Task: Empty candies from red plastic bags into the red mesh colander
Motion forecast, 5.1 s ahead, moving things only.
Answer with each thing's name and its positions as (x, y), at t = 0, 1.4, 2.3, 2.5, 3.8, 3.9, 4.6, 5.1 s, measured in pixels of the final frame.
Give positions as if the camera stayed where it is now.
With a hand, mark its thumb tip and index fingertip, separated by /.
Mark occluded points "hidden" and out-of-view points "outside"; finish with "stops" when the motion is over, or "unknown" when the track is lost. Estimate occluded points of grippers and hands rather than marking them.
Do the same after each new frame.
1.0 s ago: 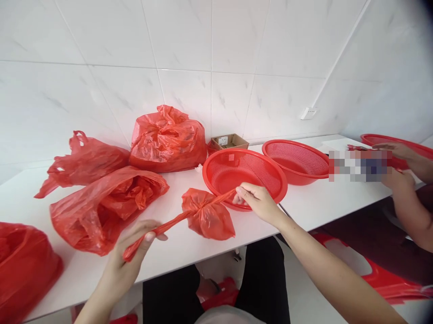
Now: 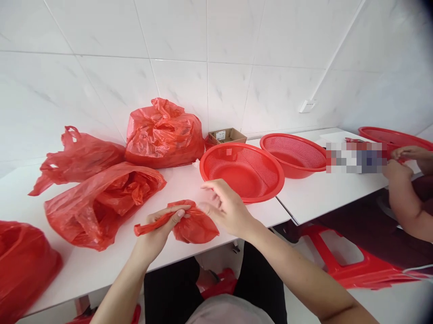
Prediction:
small knotted red plastic bag: (194, 224) (197, 237) (184, 249) (184, 248) (191, 234) stops
left hand: (183, 213)/(188, 205) (192, 221)/(189, 222) (178, 225)/(181, 221) (172, 217)/(174, 217) (183, 234)/(184, 222) stops
right hand: (200, 206)/(201, 194) (202, 221)/(197, 212) (200, 228)/(198, 232) (202, 231)/(200, 232) (193, 229)/(193, 212) stops

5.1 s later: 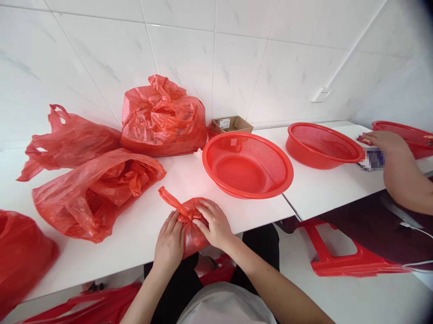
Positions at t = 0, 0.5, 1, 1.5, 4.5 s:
right hand: (195, 220)/(194, 207) (195, 220)/(194, 208) (195, 220)/(194, 209) (195, 220)/(194, 212) (204, 221)/(199, 224)

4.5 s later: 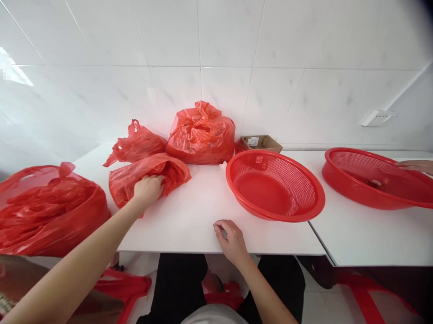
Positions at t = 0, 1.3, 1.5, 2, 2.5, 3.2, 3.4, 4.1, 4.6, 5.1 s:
small red plastic bag: hidden (198, 229) (204, 239) (205, 236) (201, 226) (217, 236) (216, 239) (206, 245) (210, 236) (208, 243)
right hand: (218, 228)/(213, 230) (216, 229)/(215, 228) (249, 228)/(247, 231) (212, 251)/(201, 244) (229, 250)/(224, 223) (245, 249)/(240, 231) (240, 245)/(240, 222) (238, 263)/(223, 263) (234, 251)/(230, 219) (234, 266)/(220, 255)

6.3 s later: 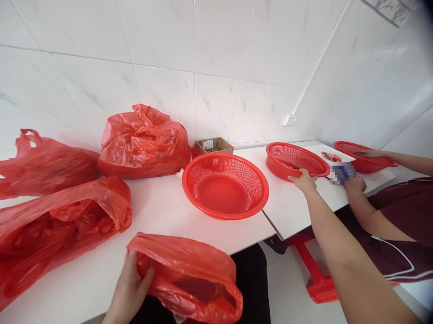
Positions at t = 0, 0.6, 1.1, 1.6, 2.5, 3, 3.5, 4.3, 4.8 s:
small red plastic bag: (189, 274) (218, 226) (266, 234) (232, 282) (185, 253) (191, 246) (190, 250) (185, 238) (187, 238)
red mesh colander: (225, 184) (226, 178) (250, 174) (277, 162) stops
red mesh colander: hidden hidden (328, 156) (215, 177) (237, 183) stops
handful of red wrapped candies: hidden hidden hidden hidden (254, 195) (248, 199) (207, 237) (193, 232) (193, 232)
left hand: (152, 261)/(147, 248) (195, 219)/(179, 199) (233, 220)/(229, 194) (208, 260)/(225, 236) (150, 246)/(146, 225) (162, 249)/(148, 229) (169, 249)/(157, 226) (163, 258)/(148, 225) (163, 259)/(147, 225)

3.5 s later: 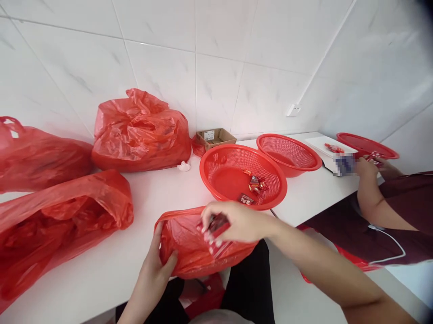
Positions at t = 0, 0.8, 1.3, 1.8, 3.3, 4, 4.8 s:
small red plastic bag: (196, 245) (191, 233) (193, 233) (193, 233) (193, 234) (191, 237) (170, 264)
handful of red wrapped candies: (216, 234) (198, 227) (198, 227) (198, 227) (198, 227) (198, 227) hidden
handful of red and gold wrapped candies: (256, 184) (251, 186) (252, 182) (183, 235) (183, 235) (183, 235) hidden
few dark wrapped candies: (246, 200) (246, 200) (246, 200) (246, 200) (247, 198) (231, 169) hidden
left hand: (175, 246)/(161, 222) (169, 254)/(152, 221) (169, 256)/(150, 222) (172, 253)/(152, 218) (165, 252)/(147, 220) (154, 254)/(145, 240) (53, 285)/(64, 288)
right hand: (214, 237)/(209, 228) (257, 196)/(247, 183) (245, 180)/(242, 178) (218, 175)/(215, 172) (246, 203)/(238, 193) (229, 177)/(226, 174) (241, 237)/(241, 243)

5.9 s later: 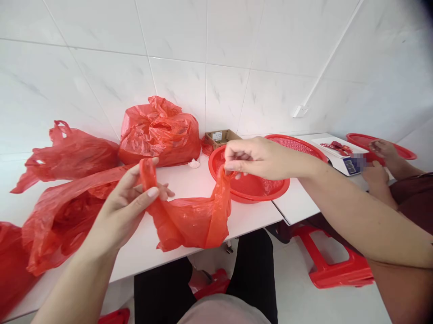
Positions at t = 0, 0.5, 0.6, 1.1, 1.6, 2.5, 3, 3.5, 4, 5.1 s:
small red plastic bag: (191, 219) (195, 227) (194, 227) (196, 222) (194, 221) (195, 226) (193, 228) (194, 228) (190, 225) (188, 231)
left hand: (157, 189)/(157, 162) (196, 184)/(195, 202) (192, 181)/(187, 202) (185, 206)/(190, 205) (170, 219)/(179, 208) (179, 225)/(183, 218) (187, 228)/(194, 218) (189, 226)/(195, 215) (189, 254)/(196, 255) (182, 196)/(184, 211)
right hand: (228, 167)/(234, 170) (189, 192)/(189, 176) (197, 194)/(202, 186) (195, 183)/(187, 186) (209, 175)/(211, 186) (204, 195)/(204, 200) (199, 206)/(201, 206) (201, 204)/(201, 205) (192, 193)/(189, 195) (177, 230)/(176, 214)

